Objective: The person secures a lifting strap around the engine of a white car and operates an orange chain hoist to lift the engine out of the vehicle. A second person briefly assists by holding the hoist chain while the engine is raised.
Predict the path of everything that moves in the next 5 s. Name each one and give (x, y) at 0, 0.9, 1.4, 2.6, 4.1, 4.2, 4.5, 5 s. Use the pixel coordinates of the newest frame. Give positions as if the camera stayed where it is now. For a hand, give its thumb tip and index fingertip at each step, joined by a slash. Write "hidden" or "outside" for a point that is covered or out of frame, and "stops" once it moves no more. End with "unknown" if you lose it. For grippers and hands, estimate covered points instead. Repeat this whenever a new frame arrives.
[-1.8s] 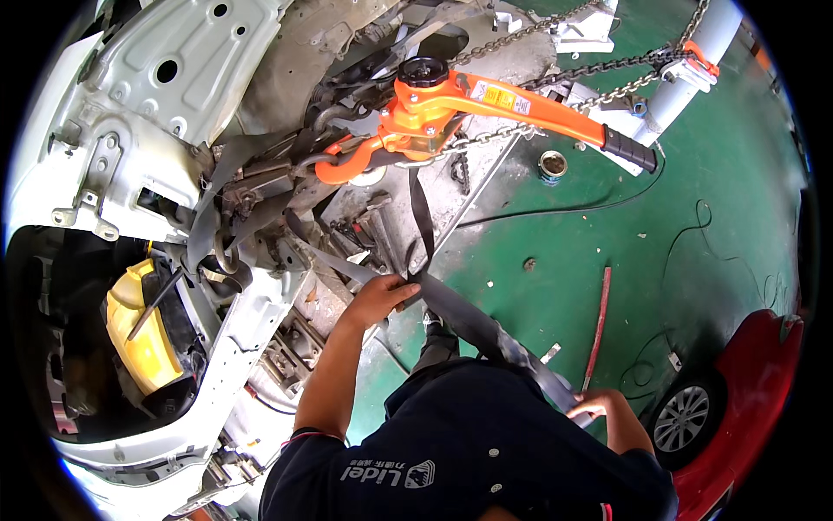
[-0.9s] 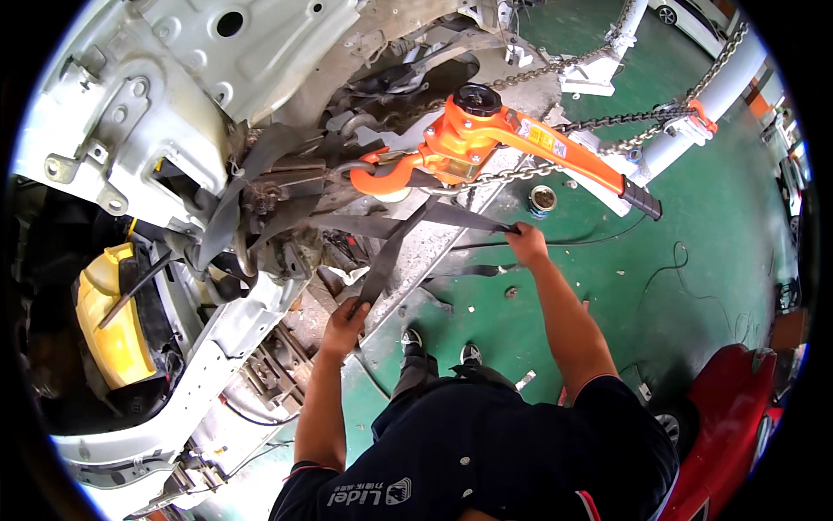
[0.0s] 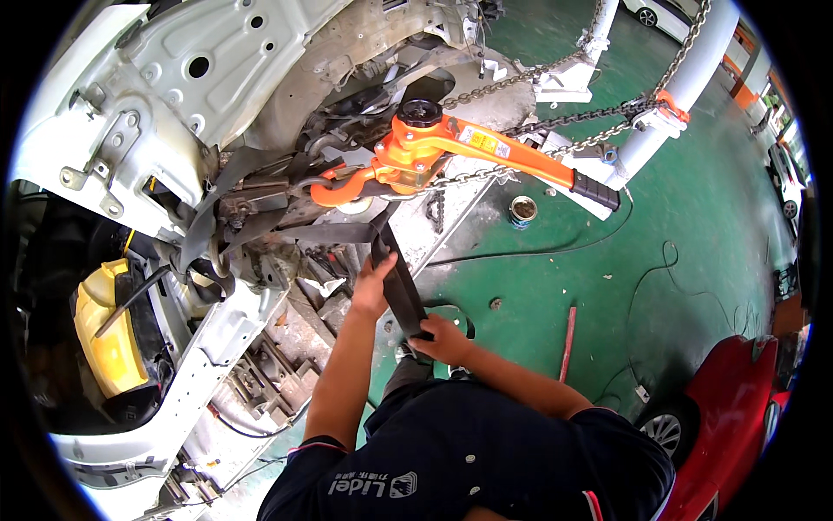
dark gray webbing strap: (391, 260) (380, 228) (388, 238) (387, 244) (376, 245) (379, 246) (376, 249) (371, 252)
left hand: (391, 258)/(392, 255) (368, 244)/(370, 247) (372, 254)/(389, 256) (364, 237)/(390, 233) (374, 258)/(368, 244) (375, 259)/(370, 244) (379, 269)/(375, 253) (364, 250)/(358, 248)
right hand: (411, 344)/(423, 336) (407, 224)/(410, 221) (415, 248)/(418, 250) (412, 249)/(419, 249) (396, 252)/(388, 246) (400, 257)/(391, 249) (401, 280)/(407, 284) (414, 287)/(421, 296)

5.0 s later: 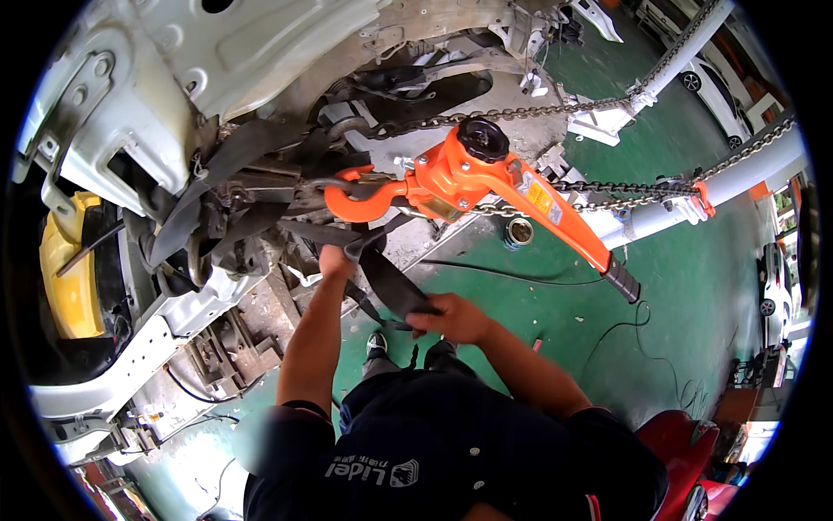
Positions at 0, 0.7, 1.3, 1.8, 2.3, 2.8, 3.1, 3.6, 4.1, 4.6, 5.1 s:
dark gray webbing strap: (368, 257) (383, 266) (390, 256) (381, 249) (379, 257) (368, 260) (371, 258) (376, 261) (374, 265) (375, 268) (374, 246)
left hand: (358, 246)/(351, 240) (355, 194)/(348, 182) (373, 259)/(407, 258) (374, 263)/(391, 271) (383, 271)/(385, 262) (372, 275)/(369, 262) (380, 282)/(381, 270) (380, 282)/(380, 273) (385, 292)/(375, 273) (370, 272)/(364, 266) (374, 201)/(376, 179)
right hand: (411, 317)/(414, 325) (442, 367)/(452, 363) (418, 310)/(422, 292) (421, 290)/(420, 285) (402, 261)/(395, 251) (375, 273)/(388, 260) (377, 266)/(376, 266) (398, 303)/(401, 293) (408, 310)/(409, 299) (401, 333)/(405, 324) (417, 349)/(438, 350)

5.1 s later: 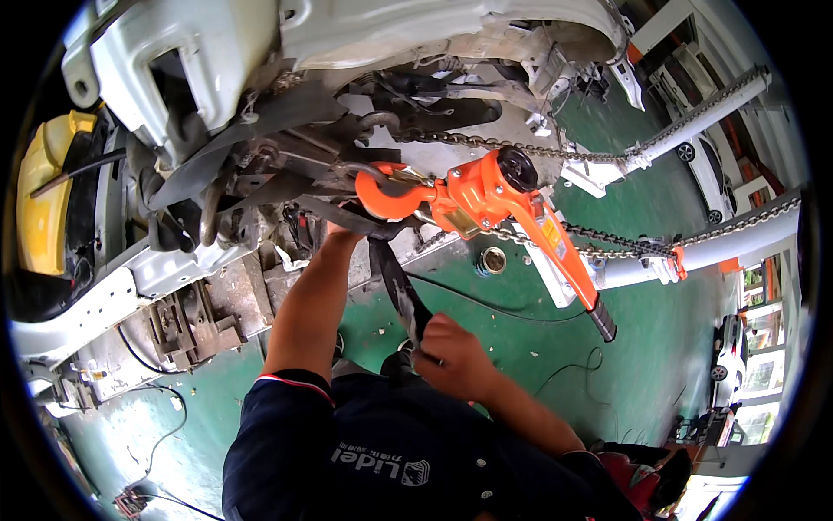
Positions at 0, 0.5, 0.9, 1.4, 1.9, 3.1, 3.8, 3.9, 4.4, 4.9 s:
dark gray webbing strap: (383, 245) (366, 231) stops
gray webbing strap: (193, 173) (193, 173) (193, 173) (208, 171) (210, 144) (211, 148) (210, 150) (208, 152) (191, 157) (154, 114)
left hand: (387, 200)/(391, 178) (333, 290)/(317, 269) (171, 246)/(141, 228) (198, 200)/(182, 185) (183, 197)/(171, 179) (195, 196)/(183, 177) (194, 196)/(180, 173) (193, 197)/(181, 175) (178, 186)/(166, 175) (138, 134)/(121, 109)
right hand: (415, 355)/(436, 358) (462, 330)/(470, 318) (397, 366)/(397, 363) (399, 381)/(400, 379) (399, 450)/(399, 452) (375, 417)/(371, 420) (382, 416)/(377, 419) (381, 417)/(376, 419) (388, 418)/(386, 419) (392, 411)/(390, 412)

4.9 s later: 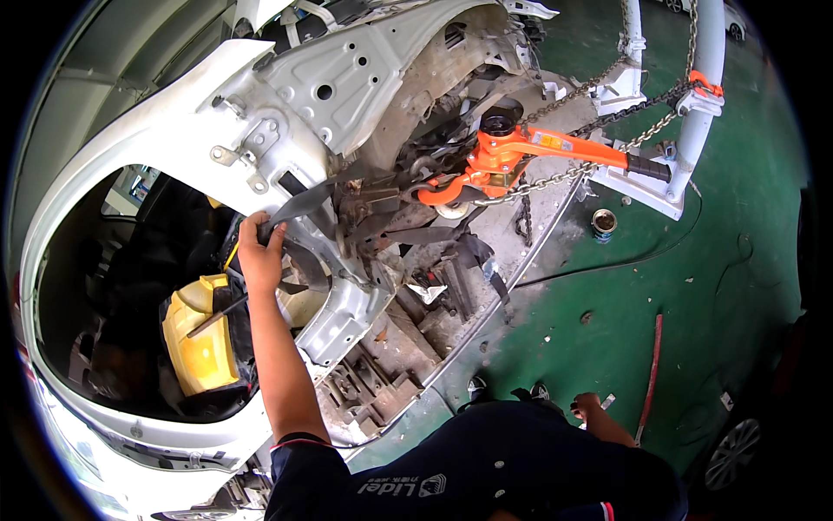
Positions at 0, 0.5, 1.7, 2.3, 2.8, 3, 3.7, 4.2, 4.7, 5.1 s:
gray webbing strap: (286, 215) (273, 225) (329, 257) (355, 261) (377, 278) (391, 299) (331, 261) (393, 274) (430, 275) (371, 254)
left hand: (281, 228)/(265, 219) (270, 234)/(255, 212) (312, 289)/(318, 282) (325, 330)/(328, 333) (347, 338)/(353, 342) (375, 352)/(379, 344) (317, 245)/(326, 241) (282, 210)/(276, 208) (257, 209)/(259, 195) (288, 264)/(283, 247)
right hand: (576, 398)/(575, 400) (587, 391)/(589, 394) (479, 318)/(478, 313) (405, 338)/(402, 337) (529, 445)/(535, 438) (513, 442)/(522, 434) (337, 272)/(325, 247) (501, 304)/(492, 288) (437, 345)/(409, 328) (331, 216)/(344, 200)

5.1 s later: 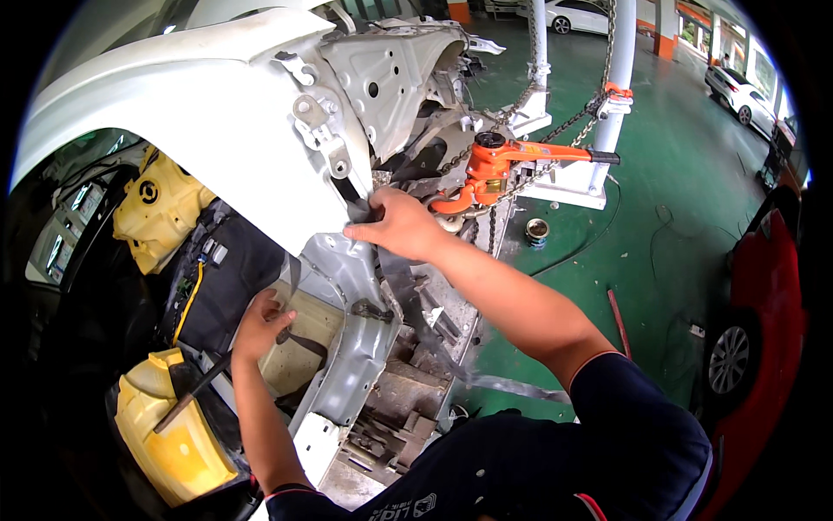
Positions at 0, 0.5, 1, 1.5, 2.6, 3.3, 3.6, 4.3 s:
gray webbing strap: (397, 274) (409, 274) (394, 305) (437, 290) (490, 217) (471, 216) (478, 200) (463, 146)
left hand: (288, 309)/(273, 292) (350, 238)/(371, 229) (419, 477)/(417, 452) (454, 493)/(462, 495) (401, 301)/(375, 310) (395, 299)/(398, 303) (399, 306)/(404, 310) (400, 307)/(403, 306)
right hand: (367, 229)/(373, 213) (449, 334)/(453, 323) (456, 351)/(458, 346) (518, 346)/(517, 348) (570, 225)/(564, 220) (557, 232)/(539, 215) (578, 223)/(569, 227) (537, 137)/(535, 140)

